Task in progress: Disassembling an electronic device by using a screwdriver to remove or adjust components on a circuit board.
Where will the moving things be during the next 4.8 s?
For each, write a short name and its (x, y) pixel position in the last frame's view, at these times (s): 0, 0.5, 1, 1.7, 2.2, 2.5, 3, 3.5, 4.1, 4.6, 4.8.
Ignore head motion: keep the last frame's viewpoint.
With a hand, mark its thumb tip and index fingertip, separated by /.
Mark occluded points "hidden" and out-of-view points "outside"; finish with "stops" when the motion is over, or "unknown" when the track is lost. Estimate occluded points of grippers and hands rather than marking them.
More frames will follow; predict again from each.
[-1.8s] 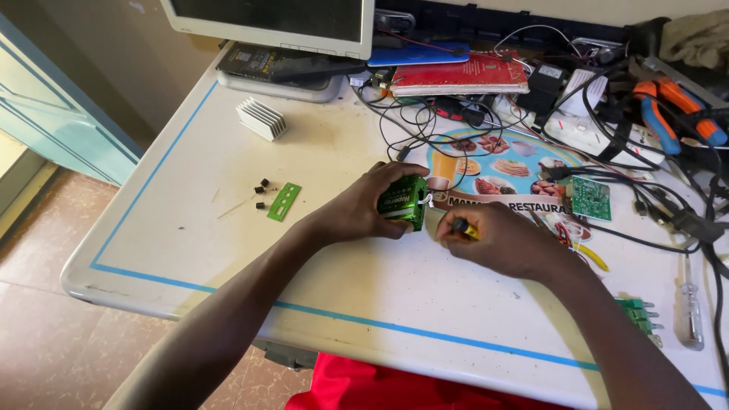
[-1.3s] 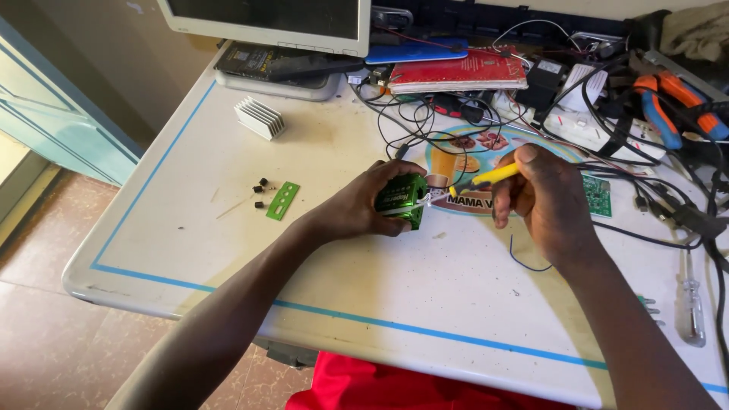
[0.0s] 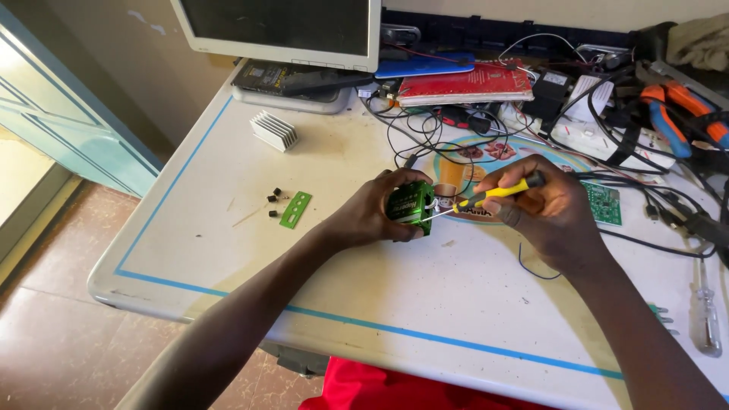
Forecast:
yellow and black screwdriver: (476, 199) (478, 205) (478, 212) (477, 209) (481, 209) (480, 230) (466, 246) (470, 243) stops
right hand: (488, 207)/(502, 191) (491, 200)/(505, 189) (487, 222)/(508, 218) (484, 218)/(516, 208) (490, 215)/(491, 187) (492, 235)/(479, 231) (465, 251)/(455, 257) (469, 254)/(465, 235) (469, 247)/(467, 234) stops

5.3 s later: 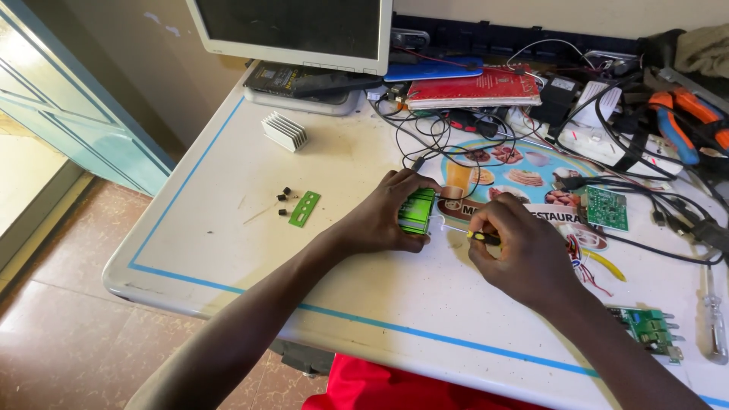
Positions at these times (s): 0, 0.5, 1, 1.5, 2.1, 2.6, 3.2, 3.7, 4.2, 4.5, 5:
yellow and black screwdriver: (482, 237) (474, 230) (470, 234) (486, 218) (470, 222) (470, 224) (476, 226) (483, 225) stops
left hand: (429, 246)/(439, 185) (432, 243)/(438, 183) (431, 242)/(439, 181) (420, 244)/(434, 185) (414, 248)/(433, 192) (413, 251)/(438, 197) stops
right hand: (477, 240)/(479, 229) (453, 241)/(450, 229) (445, 242)/(455, 244) (493, 231)/(481, 218) (473, 225)/(458, 210) (473, 226)/(459, 214) (469, 237)/(472, 210) (480, 226)/(479, 216) (473, 227)/(477, 219) stops

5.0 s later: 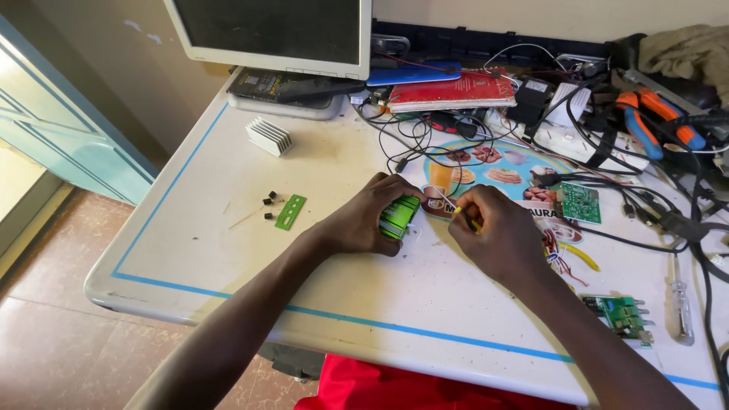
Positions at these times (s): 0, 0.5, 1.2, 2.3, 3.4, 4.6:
yellow and black screwdriver: (466, 216) (461, 212) (459, 217) (462, 214) (466, 197) (451, 192)
right hand: (454, 223)/(461, 213) (465, 220)/(459, 216) (464, 224)/(458, 222) (467, 218)/(467, 210) (447, 207)/(441, 201) (431, 201)/(431, 201)

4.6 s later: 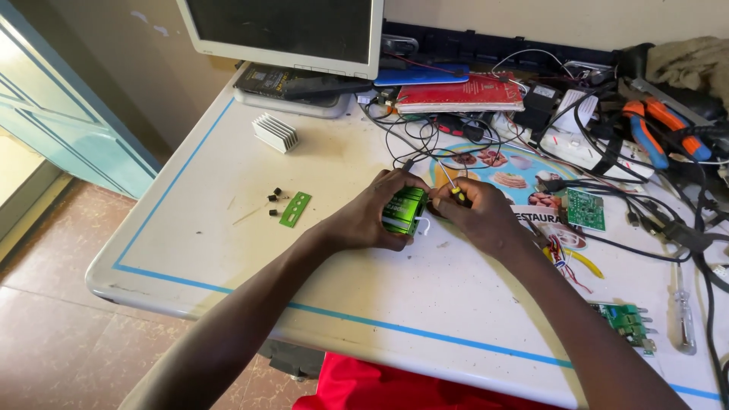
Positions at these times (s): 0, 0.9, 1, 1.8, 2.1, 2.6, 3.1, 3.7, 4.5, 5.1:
green metal amplifier case: (404, 211) (403, 207) (406, 204) (383, 183) (383, 183) (391, 202) (390, 200) (404, 214) (397, 210) (391, 205)
yellow and black screwdriver: (458, 194) (444, 204) (443, 204) (457, 202) (459, 203) (458, 208) (459, 213) (450, 193) (453, 208) (447, 216)
left hand: (411, 245)/(424, 187) (409, 214)/(430, 189) (404, 200)/(431, 188) (394, 219)/(408, 160) (394, 220)/(409, 163) (403, 239)/(415, 177) (400, 239)/(412, 181) (418, 260)/(430, 190) (411, 248)/(422, 193) (405, 247)/(418, 183)
right hand: (437, 203)/(437, 202) (439, 211)/(443, 210) (434, 216)/(441, 210) (465, 208)/(447, 192) (467, 209)/(448, 192) (463, 214)/(455, 221) (450, 226)/(454, 201) (438, 210)/(435, 208) (439, 220)/(447, 223) (436, 237)/(446, 236)

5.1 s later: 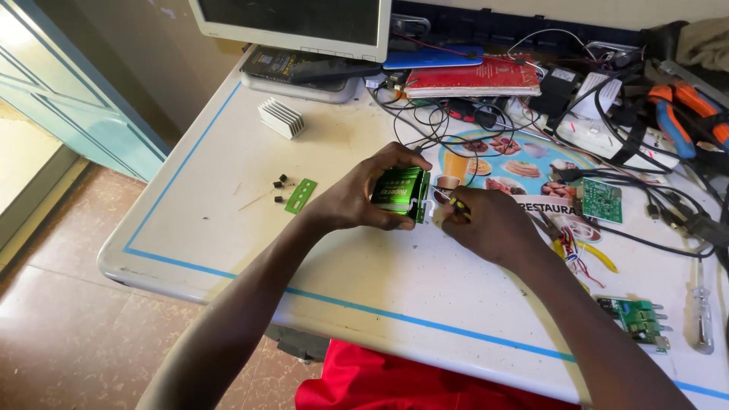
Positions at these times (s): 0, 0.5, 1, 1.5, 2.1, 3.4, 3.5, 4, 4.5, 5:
green metal amplifier case: (399, 191) (407, 191) (407, 190) (404, 186) (407, 173) (393, 160) (393, 159) (397, 162) (406, 174) (419, 184)
yellow and black screwdriver: (457, 204) (467, 189) (475, 187) (492, 188) (462, 207) (469, 201) (464, 201) (459, 202) (457, 204) (496, 180)
green end plate with cutouts: (423, 198) (432, 195) (443, 195) (452, 199) (440, 225) stops
left hand: (412, 235)/(427, 169) (416, 240)/(431, 165) (415, 235)/(430, 158) (419, 229)/(428, 156) (415, 220)/(418, 139) (414, 190)/(402, 124) (414, 189)/(402, 125) (414, 193)/(408, 131) (423, 203)/(421, 139) (435, 218)/(429, 149)
right hand: (445, 225)/(455, 224) (447, 199)/(437, 193) (456, 199)/(451, 197) (465, 200)/(466, 194) (452, 227)/(444, 221) (455, 204)/(454, 189) (450, 200)/(449, 185) (445, 206)/(443, 188) (445, 208)/(441, 192) (460, 197)/(466, 166)

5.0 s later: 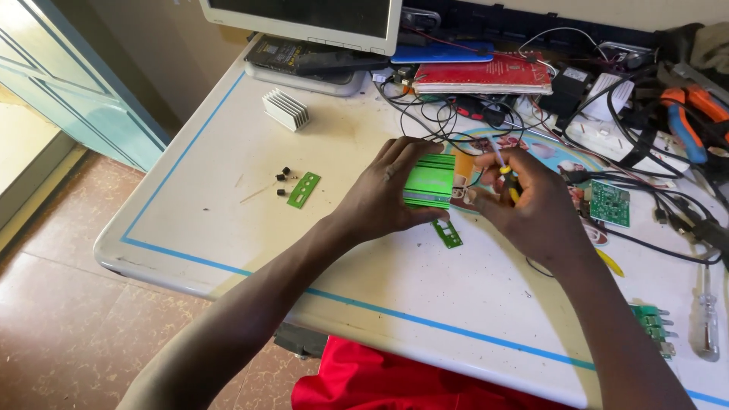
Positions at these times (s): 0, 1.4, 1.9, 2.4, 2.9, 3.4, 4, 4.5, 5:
green metal amplifier case: (429, 181) (494, 195) (506, 194) (507, 195) (504, 197) stops
yellow and black screwdriver: (509, 179) (537, 174) (539, 172) (540, 175) (538, 178) (546, 171) (493, 216) (495, 236) (483, 246)
left hand: (445, 216)/(441, 146) (395, 191)/(395, 199) (386, 188)/(390, 195) (383, 190)/(390, 191) (394, 184)/(399, 188) (403, 180)/(409, 177) (395, 198)/(402, 191) (420, 231)/(435, 223) (423, 240)/(442, 229)
right hand: (471, 195)/(478, 164) (512, 186)/(512, 181) (527, 178)/(524, 177) (522, 176)/(517, 176) (518, 181)/(518, 177) (519, 180)/(518, 172) (488, 224)/(483, 216) (480, 246)/(479, 238) (459, 257)/(467, 236)

